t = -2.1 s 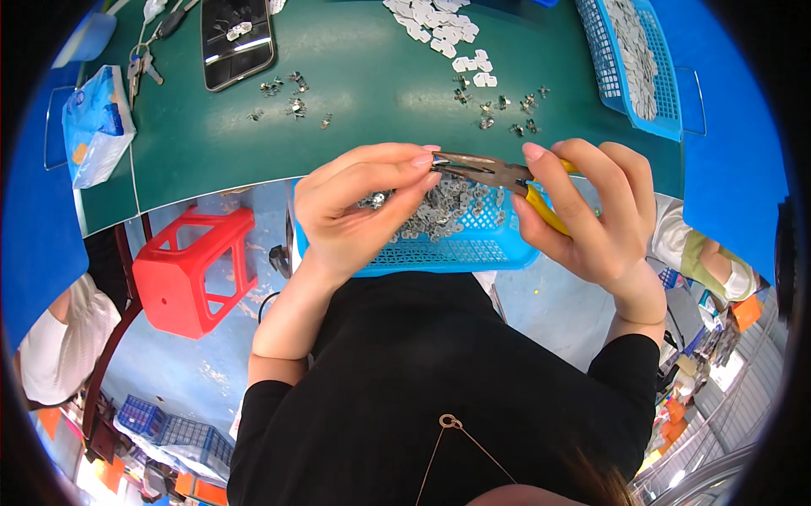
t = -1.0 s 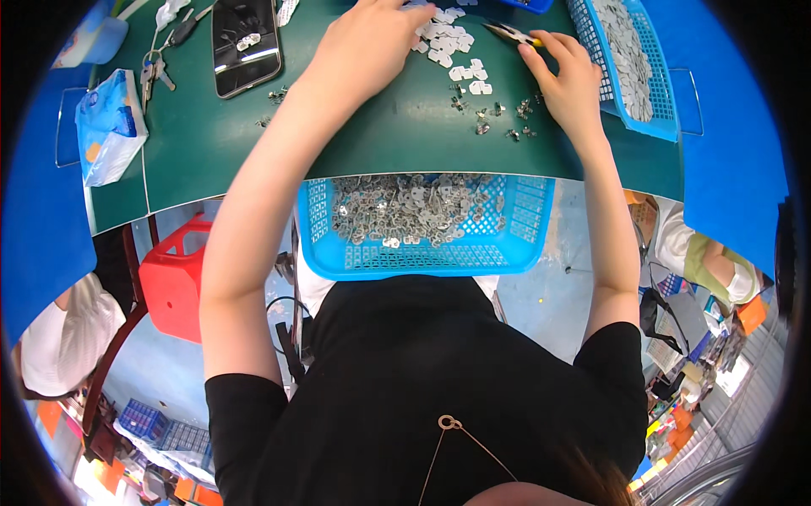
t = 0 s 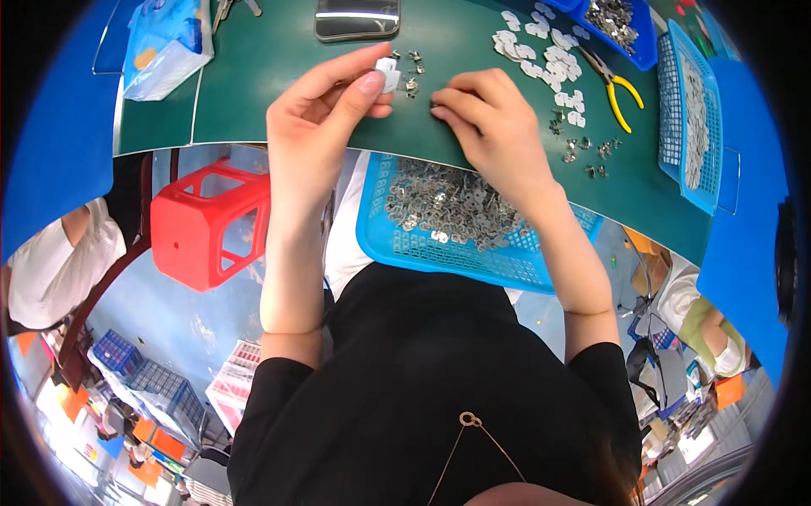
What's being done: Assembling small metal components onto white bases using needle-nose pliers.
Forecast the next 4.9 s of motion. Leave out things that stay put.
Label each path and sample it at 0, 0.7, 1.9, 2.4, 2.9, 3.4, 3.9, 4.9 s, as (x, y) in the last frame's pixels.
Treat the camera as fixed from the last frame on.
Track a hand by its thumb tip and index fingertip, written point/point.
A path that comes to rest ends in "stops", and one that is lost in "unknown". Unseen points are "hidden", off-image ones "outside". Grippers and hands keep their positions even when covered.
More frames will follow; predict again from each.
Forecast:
white base: (387, 76) (491, 100) (522, 128) (534, 147) (537, 149) (552, 157) stops
small metal clip: (433, 105) (495, 105) (514, 128) (527, 145) (529, 148) (545, 161) (550, 166) (550, 167)
small metal clip: hidden hidden hidden (579, 172) (582, 167) (582, 172) (568, 166) (558, 164)
left hand: (379, 80)/(378, 47) (479, 113)/(474, 98) (511, 136)/(508, 111) (522, 155)/(521, 129) (524, 160)/(524, 133) (542, 173)/(537, 150) (543, 174)/(541, 155) (546, 179)/(543, 160)
right hand: (450, 109)/(444, 97) (510, 124)/(513, 105) (581, 178)/(597, 161) (583, 180)/(590, 170) (589, 177)/(589, 162) (591, 174)/(584, 148) (576, 170)/(577, 151) (559, 177)/(572, 166)

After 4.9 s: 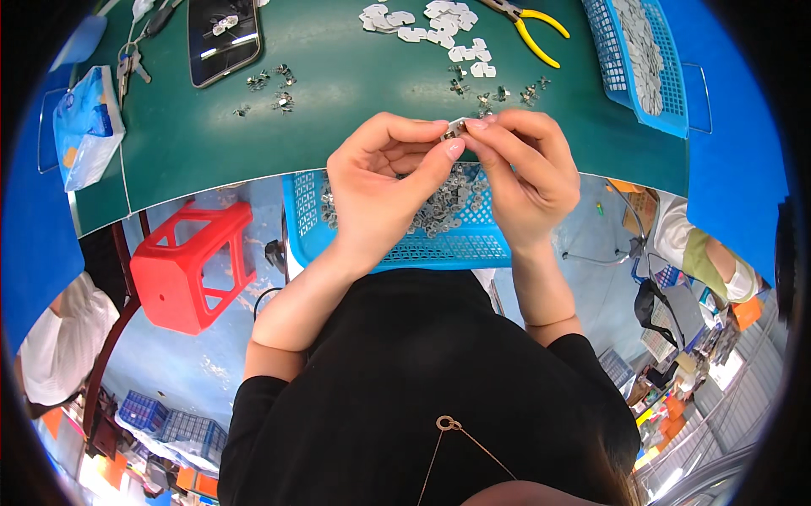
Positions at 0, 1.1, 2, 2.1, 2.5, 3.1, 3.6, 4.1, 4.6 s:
yellow-handled needle-nose pliers: (518, 15) (523, 16) (531, 175) (531, 173) (540, 171) (529, 180) (530, 187) (527, 180) (558, 62)
white base: (457, 125) (434, 144) (435, 171) (436, 169) (433, 166) (434, 167) (437, 166) (438, 163) hidden
small metal clip: (463, 128) (443, 151) hidden hidden hidden hidden hidden hidden hidden
left hand: (451, 149)/(442, 128) (422, 154)/(408, 153) (422, 180)/(416, 181) (423, 179)/(418, 179) (421, 182)/(406, 164) (426, 184)/(417, 176) (426, 182)/(425, 174) (426, 174)/(428, 163) (436, 188)/(432, 169)
right hand: (472, 141)/(478, 125) (529, 39)/(540, 8) (545, 180)/(544, 143) (545, 180)/(548, 143) (549, 189)/(552, 141) (554, 185)/(550, 145) (548, 188)/(554, 153) (545, 187)/(553, 156) (562, 72)/(569, 59)

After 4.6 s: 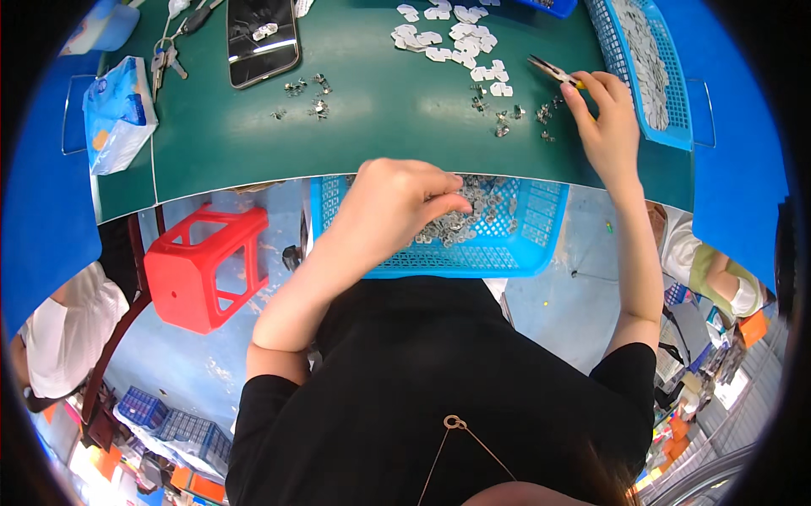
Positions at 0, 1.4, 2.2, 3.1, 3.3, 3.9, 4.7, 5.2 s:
white base: hidden (281, 125) (380, 89) (420, 94) (433, 99) (451, 103) (449, 94) (458, 104)
small metal clip: hidden (340, 97) (382, 101) (409, 103) (422, 105) (441, 112) (438, 106) hidden
small metal clip: hidden hidden hidden (505, 106) (520, 108) (516, 105) (460, 108) (460, 114)
left hand: (456, 195)/(453, 178) (275, 133)/(275, 115) (376, 113)/(366, 83) (408, 116)/(399, 86) (422, 114)/(415, 88) (443, 126)/(432, 93) (439, 120)/(433, 89) (445, 128)/(445, 103)
right hand: (571, 90)/(578, 77) (362, 105)/(352, 95) (393, 99)/(393, 93) (471, 136)/(437, 103) (528, 111)/(530, 95) (519, 111)/(520, 105) (467, 121)/(468, 95) (471, 112)/(470, 95)

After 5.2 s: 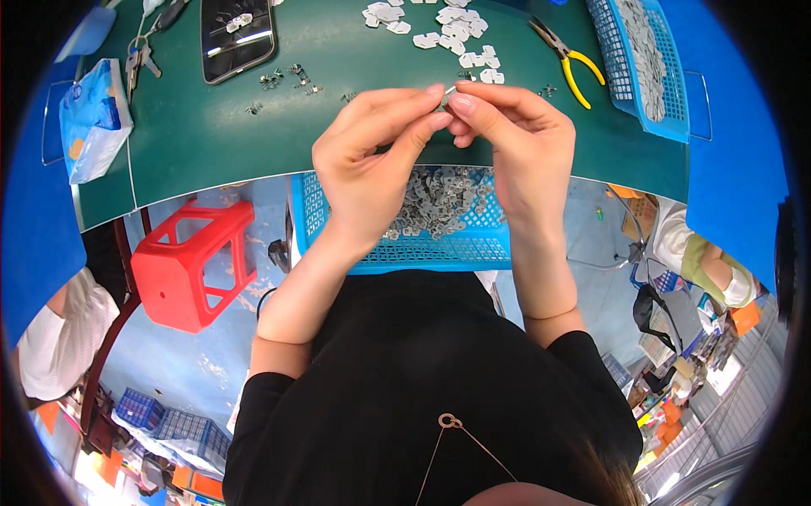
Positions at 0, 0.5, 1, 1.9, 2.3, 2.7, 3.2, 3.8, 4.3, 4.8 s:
yellow-handled needle-nose pliers: (565, 54) (565, 54) (568, 54) (553, 161) (552, 167) (551, 175) (558, 173) (560, 166) (555, 174) (543, 184)
white base: (449, 94) (442, 101) (441, 113) (450, 150) (456, 159) (461, 173) (453, 156) (459, 159) (456, 163) (454, 169)
small metal clip: (451, 105) (448, 112) (449, 124) hidden hidden hidden hidden hidden hidden hidden
left hand: (434, 120)/(435, 93) (430, 117)/(427, 92) (428, 131)/(422, 119) (432, 161)/(430, 155) (434, 168)/(437, 167) (431, 178)/(442, 175) (432, 174)/(423, 142) (438, 178)/(431, 151) (434, 183)/(435, 167) (430, 180)/(436, 163)
right hand: (463, 102)/(462, 84) (482, 106)/(477, 90) (566, 67)/(585, 52) (578, 176)/(575, 125) (581, 186)/(573, 137) (577, 193)/(576, 149) (572, 199)/(573, 154) (582, 188)/(579, 131) (583, 192)/(577, 141) (577, 200)/(578, 155)

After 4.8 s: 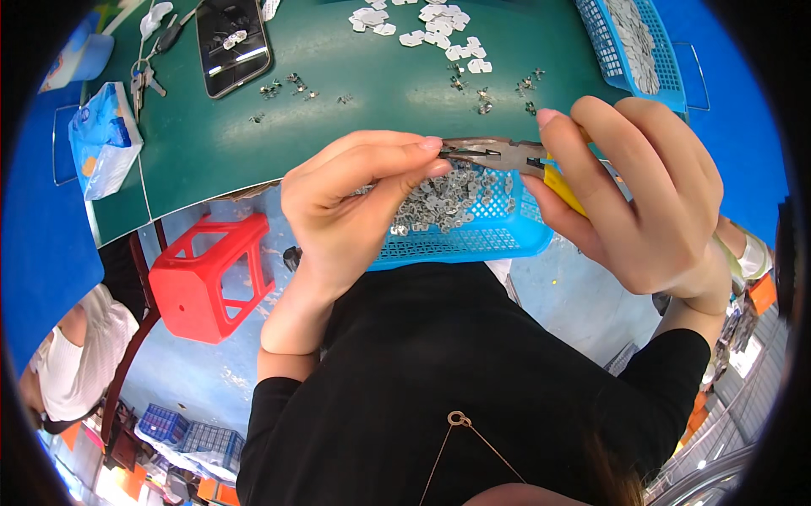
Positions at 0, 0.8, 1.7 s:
yellow-handled needle-nose pliers: (535, 158) (535, 165) (562, 61)
left hand: (426, 166)/(428, 148) (420, 165)/(424, 146) (443, 183)/(443, 163)
right hand: (572, 171)/(561, 122) (569, 186)/(570, 129) (557, 93)/(564, 64)

